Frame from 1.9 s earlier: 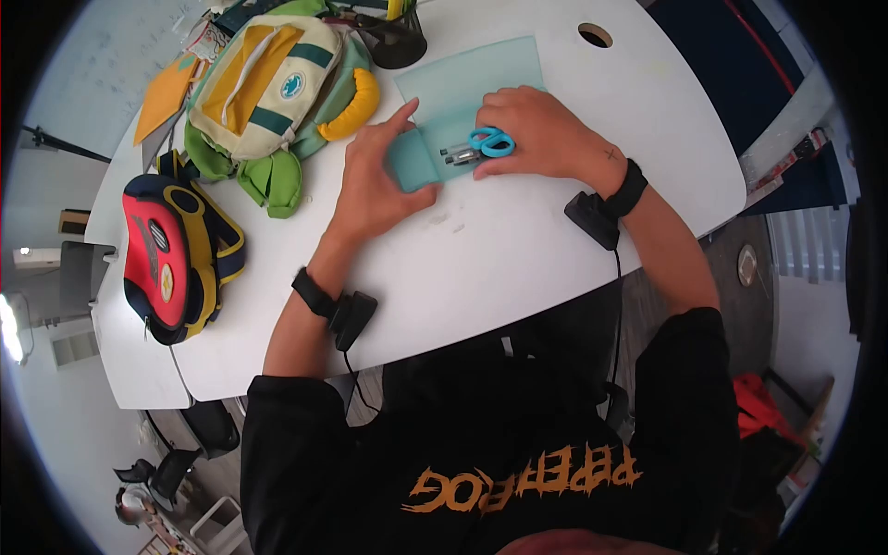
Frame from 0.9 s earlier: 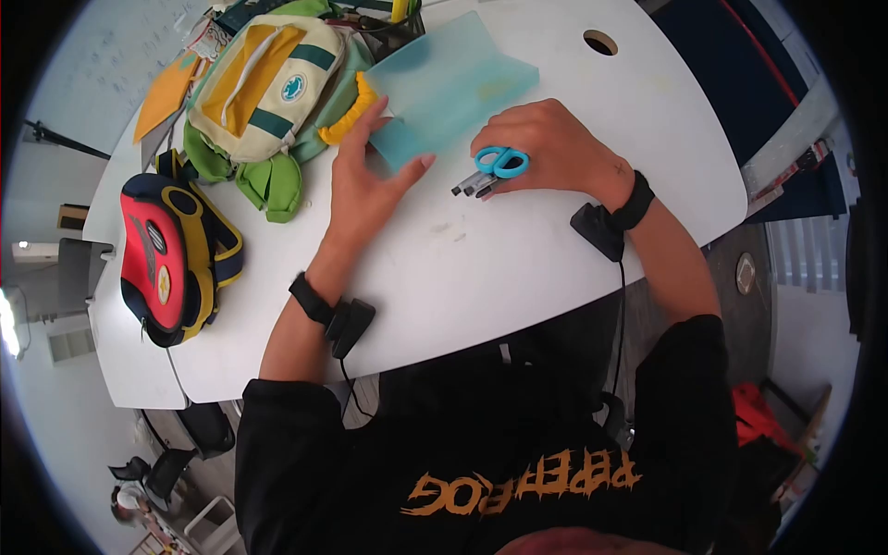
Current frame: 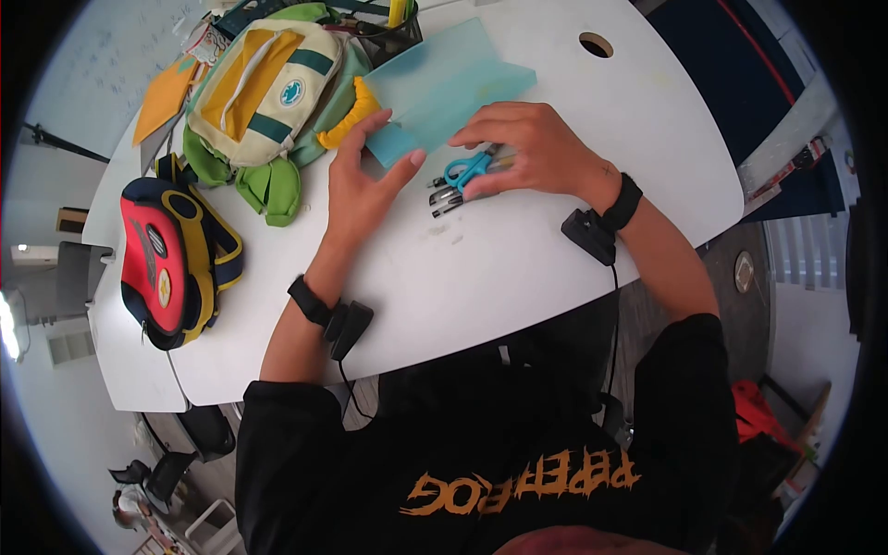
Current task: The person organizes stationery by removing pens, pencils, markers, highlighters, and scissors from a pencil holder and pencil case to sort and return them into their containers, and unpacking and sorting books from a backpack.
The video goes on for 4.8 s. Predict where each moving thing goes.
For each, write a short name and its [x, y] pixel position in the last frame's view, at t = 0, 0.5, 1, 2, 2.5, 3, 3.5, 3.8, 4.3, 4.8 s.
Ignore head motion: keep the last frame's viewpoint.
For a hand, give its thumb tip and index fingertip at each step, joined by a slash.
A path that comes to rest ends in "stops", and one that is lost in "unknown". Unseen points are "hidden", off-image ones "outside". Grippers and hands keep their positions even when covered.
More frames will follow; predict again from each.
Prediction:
translucent teal pencil case: [450, 94] [443, 107] [479, 82] [488, 90] stops
blue-handled scissors: [480, 164] [468, 139] [468, 139] [476, 137] [501, 67] [499, 86] [496, 99] [494, 101] stops
clear pen with yellow grip: [444, 179] [481, 167] [481, 167] [481, 167] [483, 167] [477, 158] [472, 146] [458, 143] [463, 145] [496, 94]
clear pen with black cap: [455, 191] [485, 177] [485, 177] [485, 177] [481, 175] [473, 167] [470, 157] [473, 157] [477, 162] [470, 152]
clear pen with black grip: [458, 198] [489, 196] [489, 196] [487, 189] [491, 199] stops
retractable pen with gray grip: [455, 207] [515, 210] stops
left hand: [417, 155]/[387, 115] [423, 165]/[390, 118] [414, 159]/[370, 118] [442, 195]/[436, 173] [433, 192]/[427, 173] [428, 185]/[421, 164] [429, 177]/[420, 157] [424, 167]/[411, 150] stops
right hand: [475, 194]/[462, 148] [494, 130]/[483, 111] [517, 100]/[513, 85] [502, 134]/[509, 123] [522, 84]/[533, 78] [530, 86]/[533, 81] [515, 107]/[524, 100] [513, 114]/[514, 100] [505, 141]/[495, 124] [525, 91]/[523, 83]

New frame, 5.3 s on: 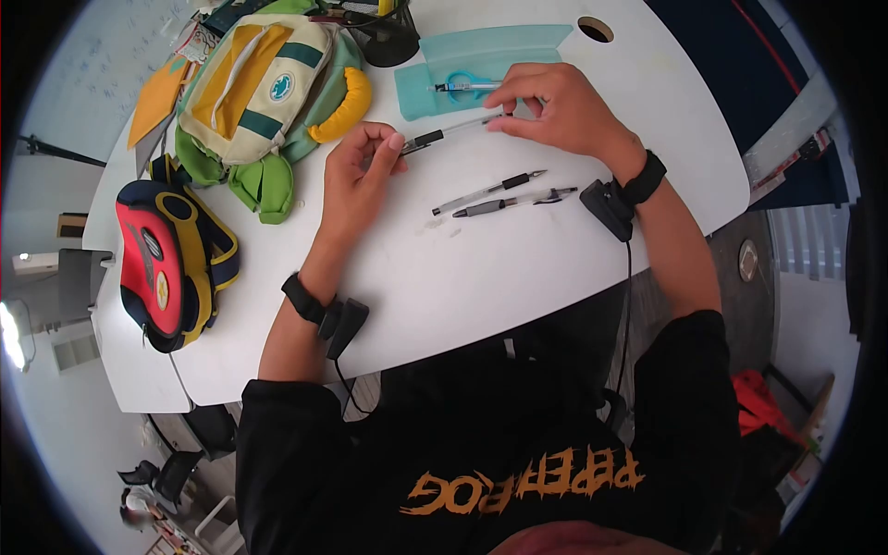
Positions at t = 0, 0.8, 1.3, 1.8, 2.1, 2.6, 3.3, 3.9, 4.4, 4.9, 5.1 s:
translucent teal pencil case: [479, 76] [479, 76] [479, 76] [479, 76] [479, 76] [476, 89] [463, 113] stops
clear pen with black cap: [452, 130] [485, 70] [486, 76] [499, 84] [496, 87] [494, 93] [478, 114] stops
clear pen with black grip: [490, 190] [490, 190] [478, 162] [475, 159] [473, 160] [467, 146] [449, 131] [448, 105] [458, 98] stops
left hand: [397, 138]/[398, 143] [437, 208]/[433, 185] [434, 177]/[427, 167] [429, 168]/[422, 161] [427, 168]/[421, 162] [413, 155]/[412, 150] [389, 137]/[390, 122] [394, 138]/[389, 128] [414, 153]/[409, 127] [446, 217]/[444, 194] [452, 220]/[453, 199]
right hand: [499, 121]/[494, 104] [527, 70]/[524, 64] [517, 86]/[518, 73] [515, 88]/[520, 79] [515, 96]/[517, 84] [518, 108]/[525, 99] [503, 102]/[505, 93] [500, 104]/[503, 77] [501, 105]/[502, 80] [503, 92]/[510, 83] [506, 86]/[519, 85]

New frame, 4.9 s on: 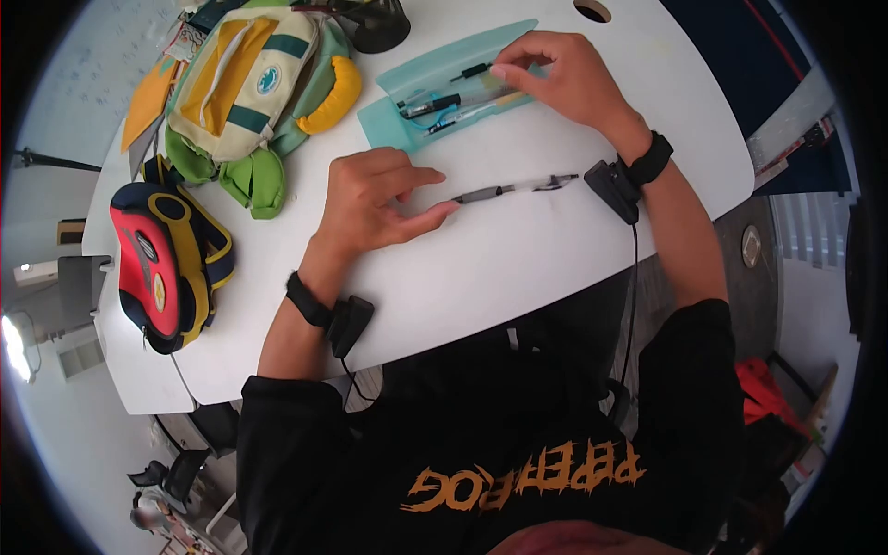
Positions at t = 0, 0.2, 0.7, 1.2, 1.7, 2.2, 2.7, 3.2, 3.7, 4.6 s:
translucent teal pencil case: [451, 99] [451, 99] [451, 99] [451, 99] [451, 99] [453, 96] [454, 99] [450, 100] [450, 96] [495, 53]
retractable pen with gray grip: [513, 187] [513, 187] [464, 109] [458, 99] [464, 90] [461, 84] hidden hidden hidden hidden
left hand: [440, 206]/[438, 182] [446, 209]/[447, 187] [406, 141]/[398, 133] [393, 131]/[386, 113] [403, 135]/[397, 108] [407, 140]/[396, 114] [403, 133]/[385, 110] [408, 139]/[390, 118] [406, 139]/[388, 117] [388, 129]/[378, 112]
right hand: [496, 75]/[504, 66] [499, 68]/[513, 68] [502, 58]/[516, 61] [496, 99]/[489, 83] [488, 95]/[496, 77] [518, 47]/[517, 15] [503, 86]/[505, 64] [494, 97]/[486, 56] [496, 101]/[485, 50] [549, 78]/[541, 30]

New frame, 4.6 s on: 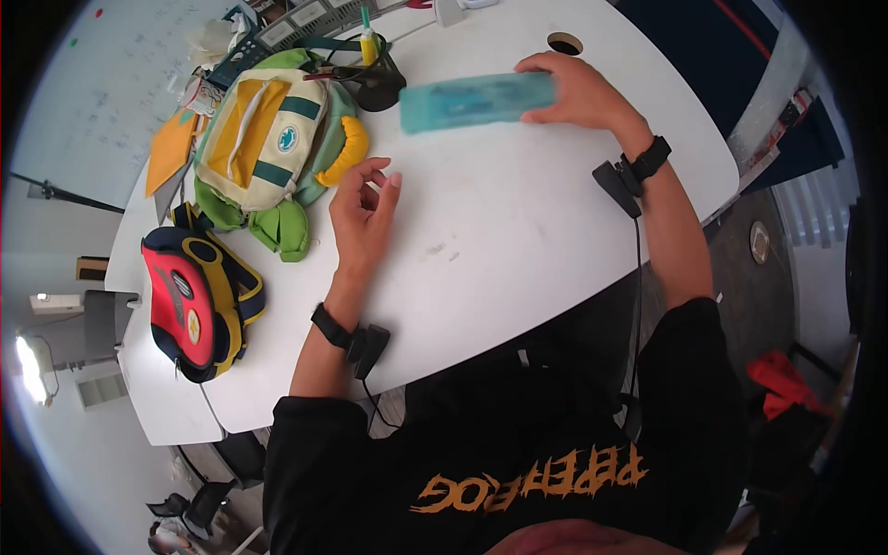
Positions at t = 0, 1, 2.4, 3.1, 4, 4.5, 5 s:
translucent teal pencil case: [481, 101] [561, 31] stops
black mesh pencil holder: [375, 79] [375, 79] [445, 121] [457, 104] [494, 63] [462, 81] [462, 81]
yellow highlighter: [368, 49] [368, 49] [414, 136] [413, 161] [437, 170] [441, 183] [426, 171]
teal pencil: [366, 24] [366, 24] [410, 157] [417, 174] [431, 187] [431, 195] [416, 179]
black marker: hidden hidden hidden [413, 140] [430, 158] stops
black marker: hidden hidden hidden hidden [449, 181] [439, 214] [439, 214]
magenta colored pencil: hidden [323, 73] [387, 161] hidden [466, 170] [437, 199] [437, 199]
green colored pencil: hidden hidden [396, 170] [405, 188] [397, 208] [405, 237] [405, 237]
left hand: [395, 180]/[386, 166] [398, 179]/[387, 164] [410, 184]/[365, 143] [426, 191]/[410, 157] [430, 199]/[425, 166] [434, 206]/[429, 176] [422, 191]/[415, 173]
right hand: [530, 118]/[519, 74] [469, 66]/[481, 24] [476, 131]/[422, 100] [485, 116]/[423, 105] [487, 90]/[509, 39] [492, 111]/[508, 84] [486, 149]/[472, 130]

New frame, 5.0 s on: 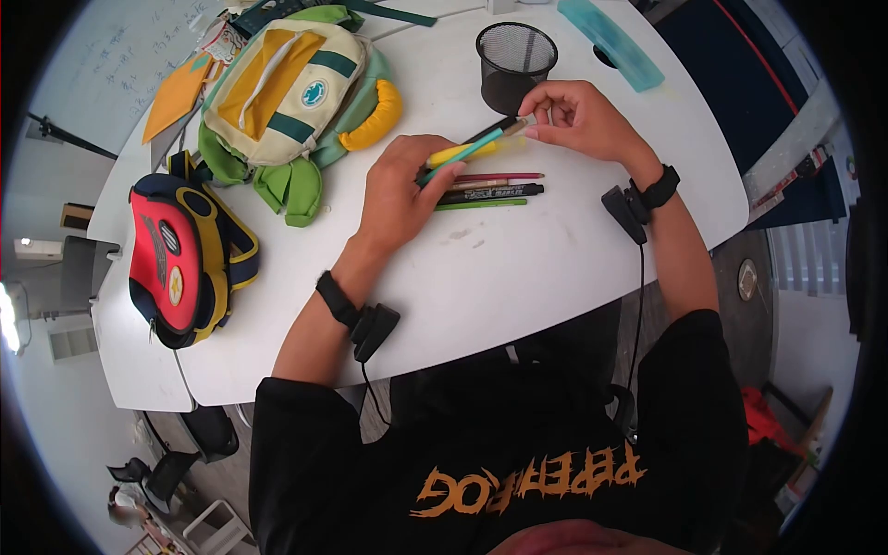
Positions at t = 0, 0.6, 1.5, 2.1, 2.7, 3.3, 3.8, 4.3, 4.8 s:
black mesh pencil holder: [515, 68] [515, 68] [515, 68] [515, 68] [515, 68] [515, 68] [459, 96] stops
yellow highlighter: [479, 148] [510, 87] [470, 95] stops
teal pencil: [461, 155] [415, 110] [444, 131] [496, 129] [551, 51] [492, 85] stops
black marker: [486, 133] [486, 133] [486, 133] [465, 155] [458, 148] [429, 157] [376, 105] [414, 99] [436, 100]
natural wood pencil: [511, 128] [511, 128] [511, 128] [511, 128] [511, 128] [511, 128] [496, 164] [499, 163] [499, 145]
left hand: [457, 171]/[452, 150] [416, 137]/[416, 129] [414, 141]/[410, 124] [449, 168]/[443, 142] [434, 147]/[429, 143] [394, 134]/[387, 131] [318, 128]/[338, 124] [379, 124]/[378, 90] [443, 179]/[439, 164]
right hand: [529, 140]/[517, 119] [560, 86]/[556, 69] [566, 58]/[560, 40] [519, 129]/[518, 102] [612, 54]/[587, 39] [539, 98]/[520, 57] [516, 135]/[495, 86] [513, 142]/[492, 88] [531, 138]/[528, 128]

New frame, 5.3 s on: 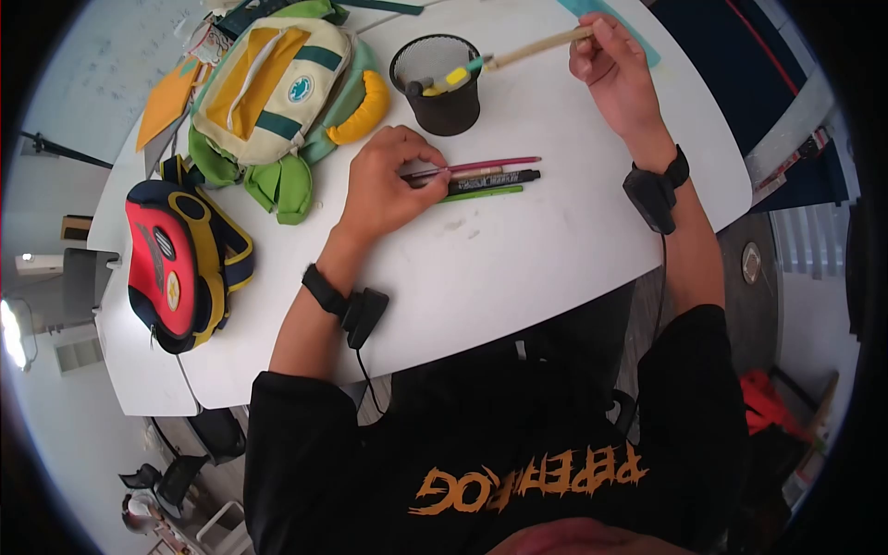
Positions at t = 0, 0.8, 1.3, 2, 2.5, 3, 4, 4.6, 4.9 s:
black marker: [490, 180] [490, 180] [490, 180] [490, 180] [490, 180] [490, 180] [490, 162] [484, 147] [482, 144]
natural wood pencil: [538, 47] [470, 95] [468, 89] [459, 69] [459, 69] hidden hidden hidden hidden
natural wood pencil: [472, 172] [472, 172] [472, 172] [472, 172] [472, 172] [472, 172] [471, 163] [394, 65] [410, 80]
magenta colored pencil: [472, 165] [477, 161] [476, 158] [475, 146] [442, 137] [382, 72] [402, 77] [402, 77] hidden
left hand: [440, 178]/[438, 167] [444, 179]/[439, 164] [447, 175]/[440, 161] [445, 162]/[442, 152] [407, 140]/[405, 123] [334, 91]/[341, 74] [446, 195]/[435, 180] [339, 92]/[324, 75] [358, 100]/[340, 75]
right hand: [602, 31]/[578, 32] [535, 97]/[508, 62] [525, 103]/[518, 69] [527, 24]/[516, 5] [539, 52]/[533, 53] [521, 179]/[503, 140] [514, 160]/[500, 141] [514, 150]/[496, 127] [511, 146]/[494, 124]

